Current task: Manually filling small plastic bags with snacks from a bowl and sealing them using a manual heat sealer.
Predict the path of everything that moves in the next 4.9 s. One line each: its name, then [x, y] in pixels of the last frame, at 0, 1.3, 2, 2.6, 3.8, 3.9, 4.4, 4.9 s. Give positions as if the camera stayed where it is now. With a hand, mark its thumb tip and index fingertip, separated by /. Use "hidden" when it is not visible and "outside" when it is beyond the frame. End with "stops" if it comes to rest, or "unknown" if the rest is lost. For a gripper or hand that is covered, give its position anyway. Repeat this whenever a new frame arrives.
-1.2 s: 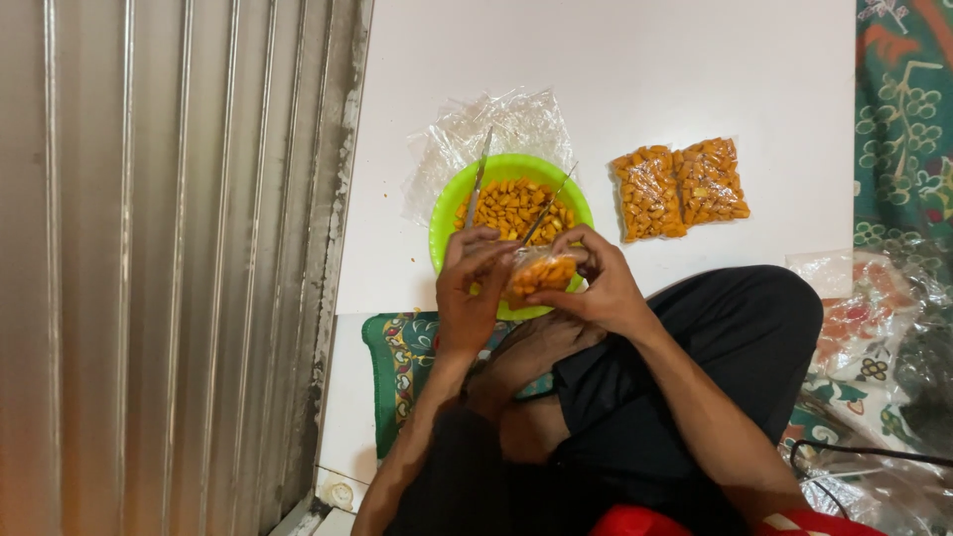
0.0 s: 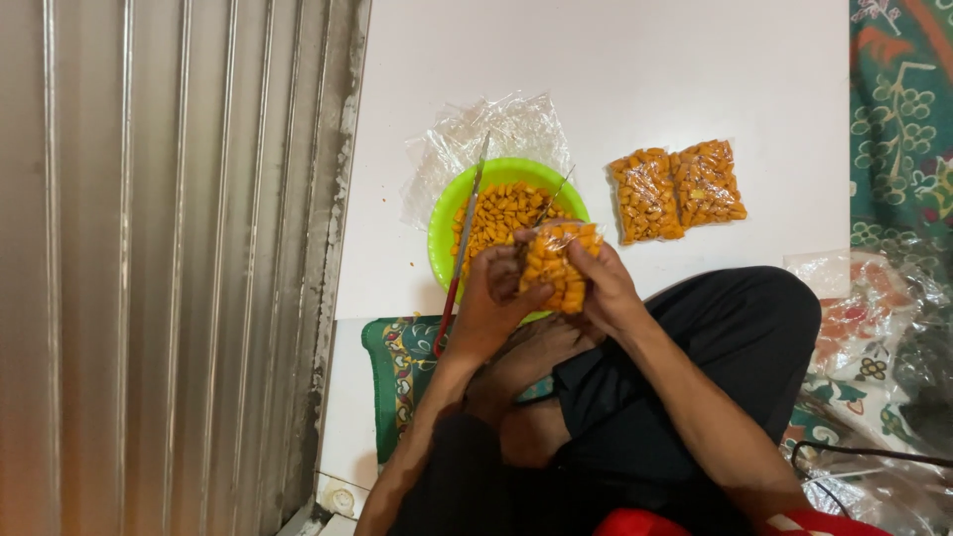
clear bag of orange snacks: [558, 266] [560, 272] [562, 283] [571, 264] [531, 302] [531, 297] [537, 292] [536, 273]
left hand: [551, 289]/[517, 253] [563, 304]/[559, 297] [567, 307]/[566, 313] [553, 291]/[545, 303] [527, 285]/[519, 271] [527, 282]/[518, 266] [527, 283]/[521, 266] [520, 282]/[504, 251]
right hand: [575, 241]/[555, 235] [553, 255]/[542, 235] [551, 262]/[545, 244] [566, 249]/[553, 242] [529, 309]/[518, 280] [534, 295]/[523, 274] [539, 287]/[527, 254] [545, 266]/[536, 240]

